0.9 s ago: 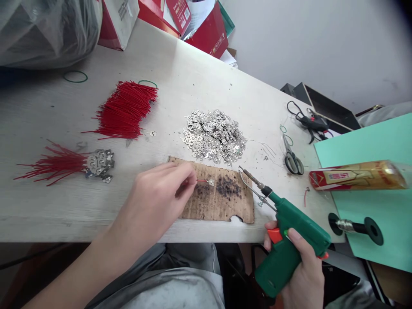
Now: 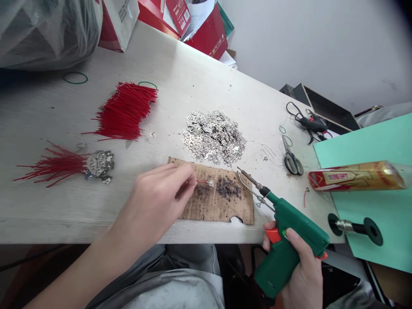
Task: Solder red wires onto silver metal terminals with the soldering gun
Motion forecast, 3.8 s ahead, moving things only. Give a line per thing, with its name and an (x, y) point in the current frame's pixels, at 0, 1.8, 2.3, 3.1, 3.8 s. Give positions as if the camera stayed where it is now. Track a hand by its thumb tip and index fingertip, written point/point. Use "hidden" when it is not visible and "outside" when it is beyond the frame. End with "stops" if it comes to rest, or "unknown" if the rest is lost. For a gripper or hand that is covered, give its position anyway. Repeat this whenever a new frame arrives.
green soldering gun: (290, 233) hidden (273, 133) (260, 141) (265, 147)
left hand: (191, 181)/(191, 189) (64, 148)/(75, 137) (104, 130)/(110, 142) (150, 154)/(154, 160) (176, 181)/(184, 185)

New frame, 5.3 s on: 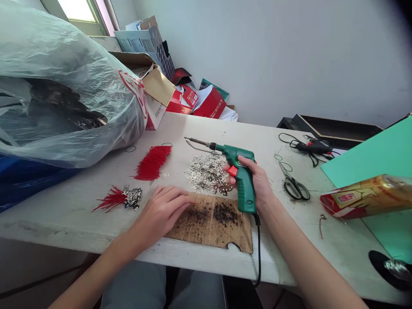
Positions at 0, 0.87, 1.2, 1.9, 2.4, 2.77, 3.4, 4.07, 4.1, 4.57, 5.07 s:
green soldering gun: (242, 168) (251, 164) stops
silver metal terminal: hidden hidden hidden (194, 183) (195, 182) (195, 185) (206, 195) (207, 204) stops
left hand: (187, 203)/(196, 203) (203, 187)/(204, 184) (202, 186)/(203, 186) (194, 184)/(195, 184) (194, 185)/(194, 185) (196, 185)/(192, 187) (206, 196)/(209, 199) (204, 198)/(209, 205) (204, 199)/(209, 204) (208, 206)/(212, 204) (203, 199)/(208, 197)
right hand: (238, 156)/(229, 161) (251, 151)/(241, 156) stops

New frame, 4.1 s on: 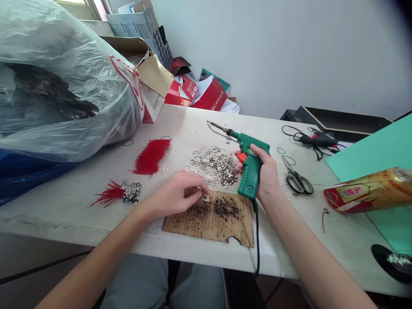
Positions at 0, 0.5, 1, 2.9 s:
left hand: (204, 193)/(209, 199) (208, 200)/(212, 199) (202, 193)/(208, 192) (181, 196)/(187, 196)

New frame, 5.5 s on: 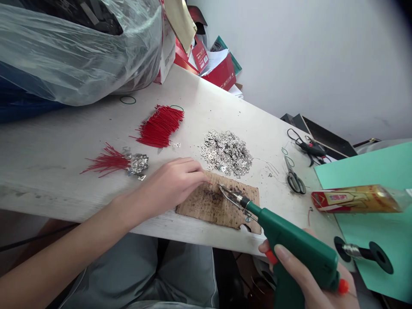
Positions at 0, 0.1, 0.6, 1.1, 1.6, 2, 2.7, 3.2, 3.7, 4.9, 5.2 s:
red wire: (211, 182) (211, 182) (211, 182) (211, 182) (211, 182) (211, 182) (210, 182) (211, 181) (202, 175) (212, 181) (212, 181)
left hand: (203, 180)/(208, 184) (203, 180)/(207, 184) (202, 180)/(207, 184) (199, 180)/(207, 184) (203, 180)/(208, 184) (202, 180)/(208, 184) (201, 180)/(207, 184) (203, 179)/(205, 181) (194, 175)/(198, 176) (205, 180)/(207, 180) (205, 179)/(208, 181)

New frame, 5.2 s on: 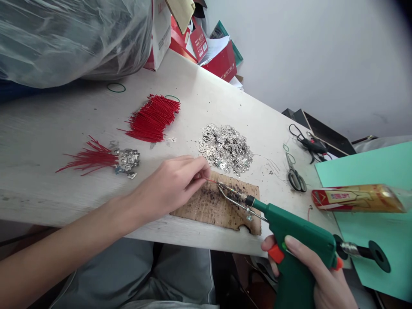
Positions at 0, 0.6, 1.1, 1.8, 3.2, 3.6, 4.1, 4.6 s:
green soldering gun: (299, 241) (300, 242) (323, 246) (336, 140) (274, 153) (273, 155) (279, 150) (281, 148)
right hand: (282, 237)/(273, 232) (282, 234)/(274, 232) (310, 234)/(299, 228) (336, 134)/(316, 131) (275, 141)/(257, 152) (274, 141)/(257, 147) (281, 140)/(266, 147) (283, 137)/(270, 141)

